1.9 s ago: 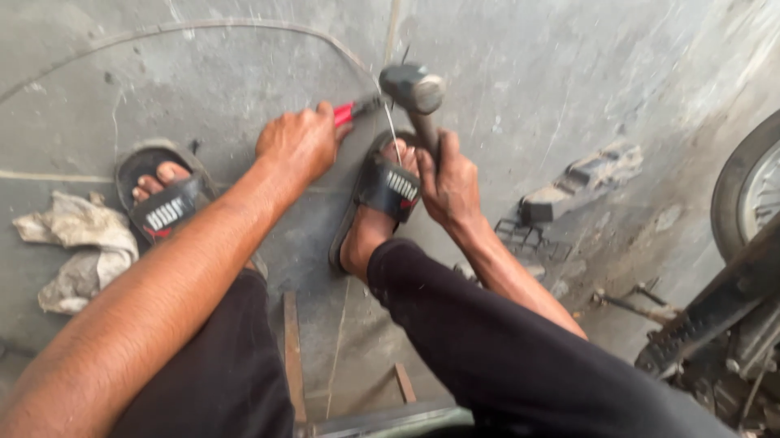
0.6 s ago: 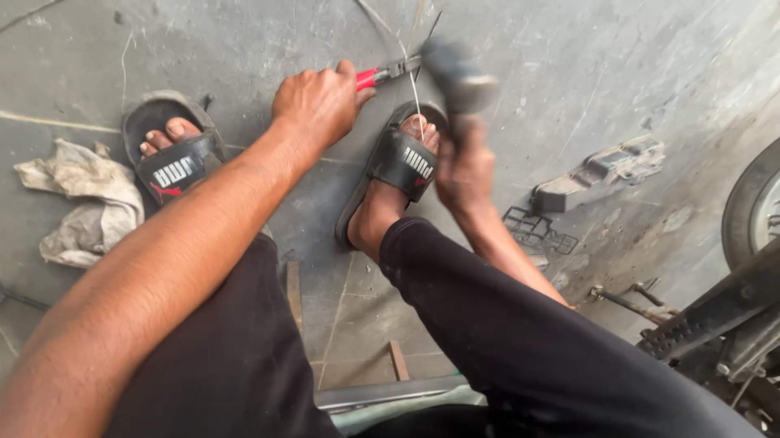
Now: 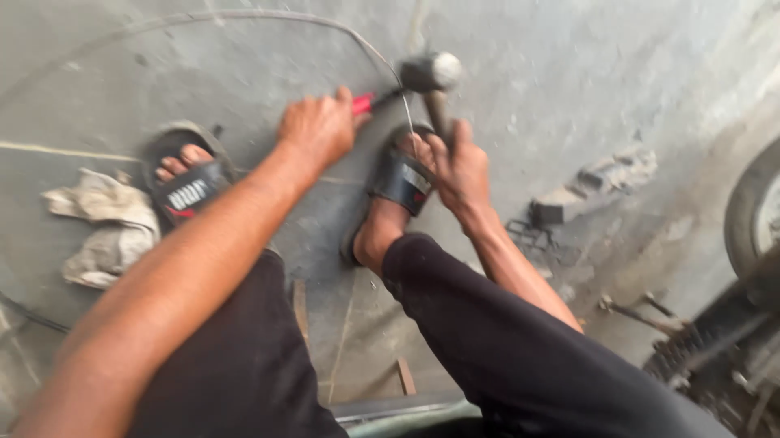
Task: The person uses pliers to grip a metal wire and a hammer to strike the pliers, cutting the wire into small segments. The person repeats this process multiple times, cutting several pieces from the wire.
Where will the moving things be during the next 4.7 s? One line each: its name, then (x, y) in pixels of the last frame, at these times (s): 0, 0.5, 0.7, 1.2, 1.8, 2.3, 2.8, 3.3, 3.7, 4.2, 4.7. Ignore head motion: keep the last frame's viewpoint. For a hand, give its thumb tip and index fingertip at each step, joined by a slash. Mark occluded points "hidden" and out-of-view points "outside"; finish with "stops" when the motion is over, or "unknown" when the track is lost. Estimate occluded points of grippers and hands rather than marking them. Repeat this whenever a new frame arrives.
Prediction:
red-handled pliers: (370, 102) (361, 84) (357, 70) (390, 116) (392, 126) (393, 136) (401, 137) (369, 138) (358, 153) (342, 143) (379, 120)
wooden-handled hammer: (436, 103) (502, 110) stops
long metal wire: (219, 15) outside (238, 29) (186, 126) (161, 136) (154, 136) (165, 203) (157, 246) (138, 304) (156, 306) (178, 154)
left hand: (361, 110)/(331, 97) (342, 120)/(330, 105) (360, 131)/(342, 117) (367, 92)/(356, 58) (359, 100)/(361, 100) (357, 105)/(350, 113) (350, 180)/(349, 149) (403, 144)/(419, 152) (420, 195)/(426, 207) (418, 181)/(425, 161) (295, 290)/(322, 284)
right hand: (429, 134)/(446, 125) (506, 128)/(509, 125) (433, 144)/(432, 131) (378, 137)/(373, 124) (382, 167)/(376, 148) (391, 183)/(373, 167) (424, 166)/(378, 162) (400, 215)/(356, 198) (396, 259)/(355, 231) (377, 242)/(369, 241) (393, 161)/(402, 138)

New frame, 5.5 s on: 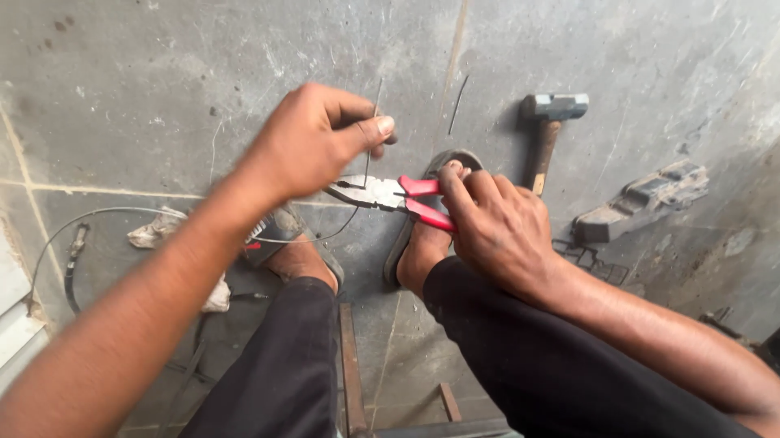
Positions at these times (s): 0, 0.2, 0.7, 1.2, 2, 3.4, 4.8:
red-handled pliers: (397, 196) (401, 200) (443, 198) (480, 177) (444, 197) (433, 164) (403, 205)
long metal wire: (158, 212) (154, 212) (303, 305) (240, 299) (342, 217) (350, 215) (282, 236)
left hand: (388, 127)/(383, 140) (397, 140)/(396, 139) (326, 81)/(341, 94) (245, 31)/(280, 44) (312, 76)/(331, 72) (361, 123)/(373, 127) (466, 229)/(461, 263)
right hand: (455, 203)/(448, 167) (444, 218)/(446, 193) (464, 268)/(460, 222) (493, 235)/(493, 227) (468, 263)/(406, 217) (425, 210)/(403, 167) (437, 310)/(397, 307)

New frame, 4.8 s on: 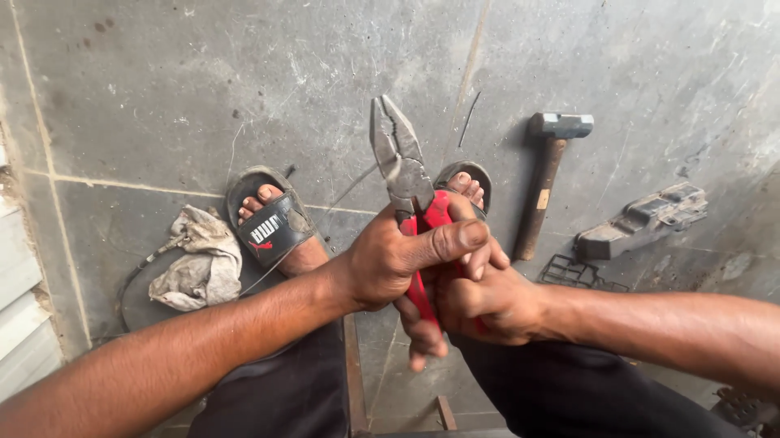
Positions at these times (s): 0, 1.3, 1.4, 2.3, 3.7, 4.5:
red-handled pliers: (417, 209) (404, 172) (409, 172) (423, 180) (396, 208) (362, 170)
long metal wire: (305, 234) (290, 261) (286, 265) (288, 262) (282, 179) (282, 128)
left hand: (476, 230)/(470, 263) (345, 144)/(358, 153) (372, 169)/(373, 172) (344, 161)/(371, 199) (425, 219)/(410, 237) (383, 193)/(371, 190)
right hand: (445, 311)/(407, 308) (414, 235)/(409, 216) (416, 233)/(413, 215) (435, 259)/(414, 237) (442, 151)/(434, 151) (439, 155)/(439, 155)

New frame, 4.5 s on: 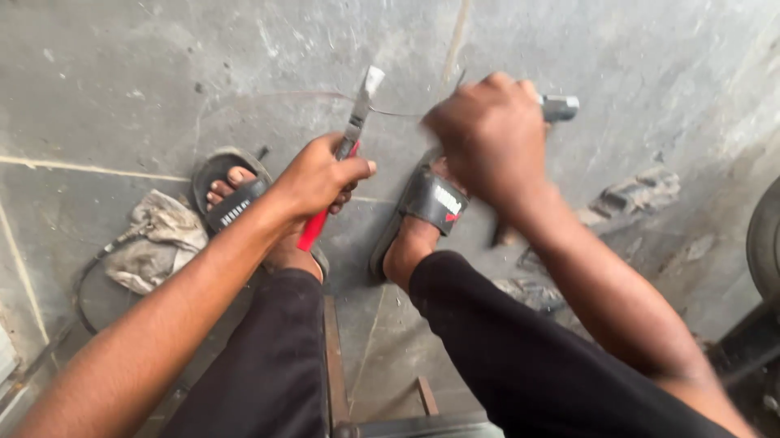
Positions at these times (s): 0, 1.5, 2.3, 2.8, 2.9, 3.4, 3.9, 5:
red-handled pliers: (347, 146) (362, 147) (360, 142) (360, 142) (360, 140) (364, 140) (361, 131) (366, 128)
wooden-handled hammer: (548, 122) (548, 122) (548, 122) (548, 122) (548, 122) (548, 122) (548, 122) (444, 134)
long metal wire: (256, 97) (295, 124) (306, 129) (305, 128) (305, 129) (308, 129) (288, 130) (279, 127)
left hand: (370, 172)/(357, 168) (352, 190)/(363, 140) (344, 189)/(360, 134) (348, 187)/(357, 133) (345, 186)/(356, 132) (347, 184)/(358, 129) (351, 163)/(334, 146) (330, 149)/(330, 141)
right hand: (432, 131)/(433, 131) (427, 128)/(417, 145) (437, 126)/(429, 143) (436, 125)/(430, 142) (437, 125)/(431, 142) (439, 124)/(433, 141) (523, 136)/(541, 132) (438, 169)/(452, 147)

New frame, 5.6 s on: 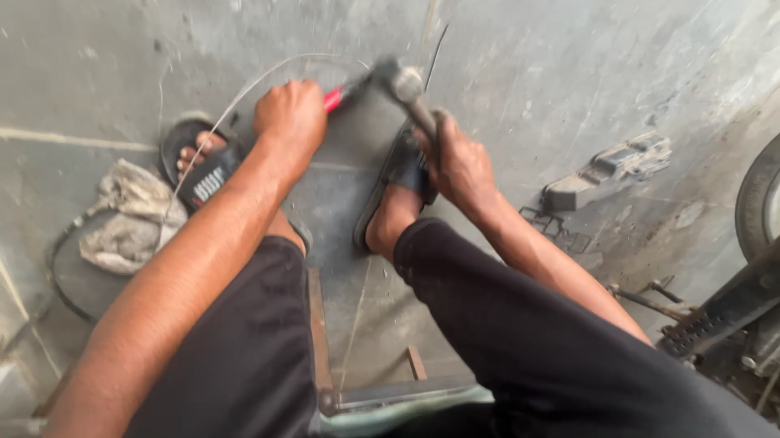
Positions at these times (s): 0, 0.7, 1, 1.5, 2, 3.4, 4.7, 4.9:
red-handled pliers: (341, 94) (319, 86) (311, 86) (461, 141) (492, 147) (372, 116) (378, 76) (375, 72)
wooden-handled hammer: (417, 109) (536, 112) (560, 116) stops
long metal wire: (250, 88) (199, 44) (199, 44) (199, 44) (199, 44) (205, 157) (270, 66) (263, 57)
short wire segment: hidden (358, 86) (358, 86) (358, 86) (383, 55) (428, 56) stops
left hand: (305, 116)/(305, 110) (324, 111)/(309, 111) (332, 124)/(318, 120) (395, 130)/(384, 125) (364, 102)/(359, 103) (320, 78)/(321, 80) (374, 156)/(369, 112) (361, 132)/(350, 97)
right hand: (424, 140)/(441, 116) (512, 141)/(525, 131) (531, 136)/(548, 133) (443, 141)/(445, 124) (479, 142)/(482, 127) (382, 177)/(354, 133) (348, 86)/(359, 87) (341, 73)/(351, 88)

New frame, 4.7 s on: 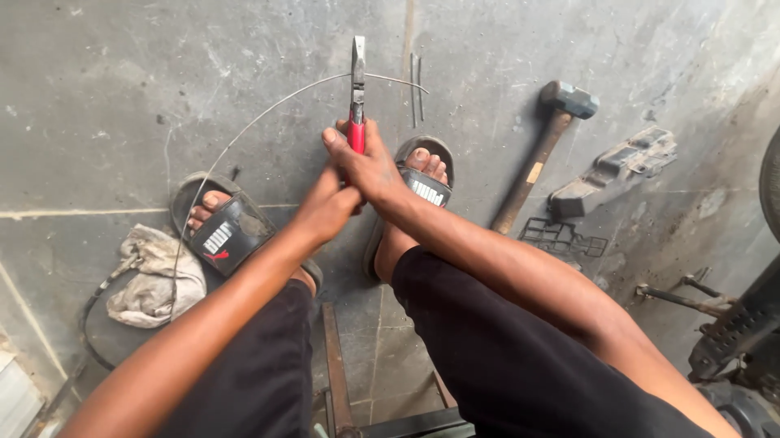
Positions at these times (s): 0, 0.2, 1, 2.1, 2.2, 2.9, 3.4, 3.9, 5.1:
red-handled pliers: (357, 116) (355, 111) (335, 119) (326, 123) stops
wooden-handled hammer: (551, 136) (551, 136) (541, 137) (398, 118) (400, 121) (386, 136) stops
long metal wire: (250, 124) (244, 116) (225, 107) (214, 98) (202, 99) (205, 94) (209, 90) (205, 88) (193, 86)
left hand: (362, 193)/(354, 149) (348, 169)/(333, 137) (291, 161)/(286, 153) (288, 162)/(280, 148) (284, 160)/(281, 148) (285, 159)/(278, 146) (288, 147)/(277, 137) (321, 129)/(298, 125) (309, 127)/(297, 123)
right hand: (327, 131)/(341, 127) (321, 119)/(335, 128) (517, 161)/(543, 155) (398, 152)/(413, 126) (398, 153)/(418, 131) (390, 160)/(409, 149) (390, 160)/(410, 146) (393, 164)/(411, 144) (391, 161)/(409, 139)

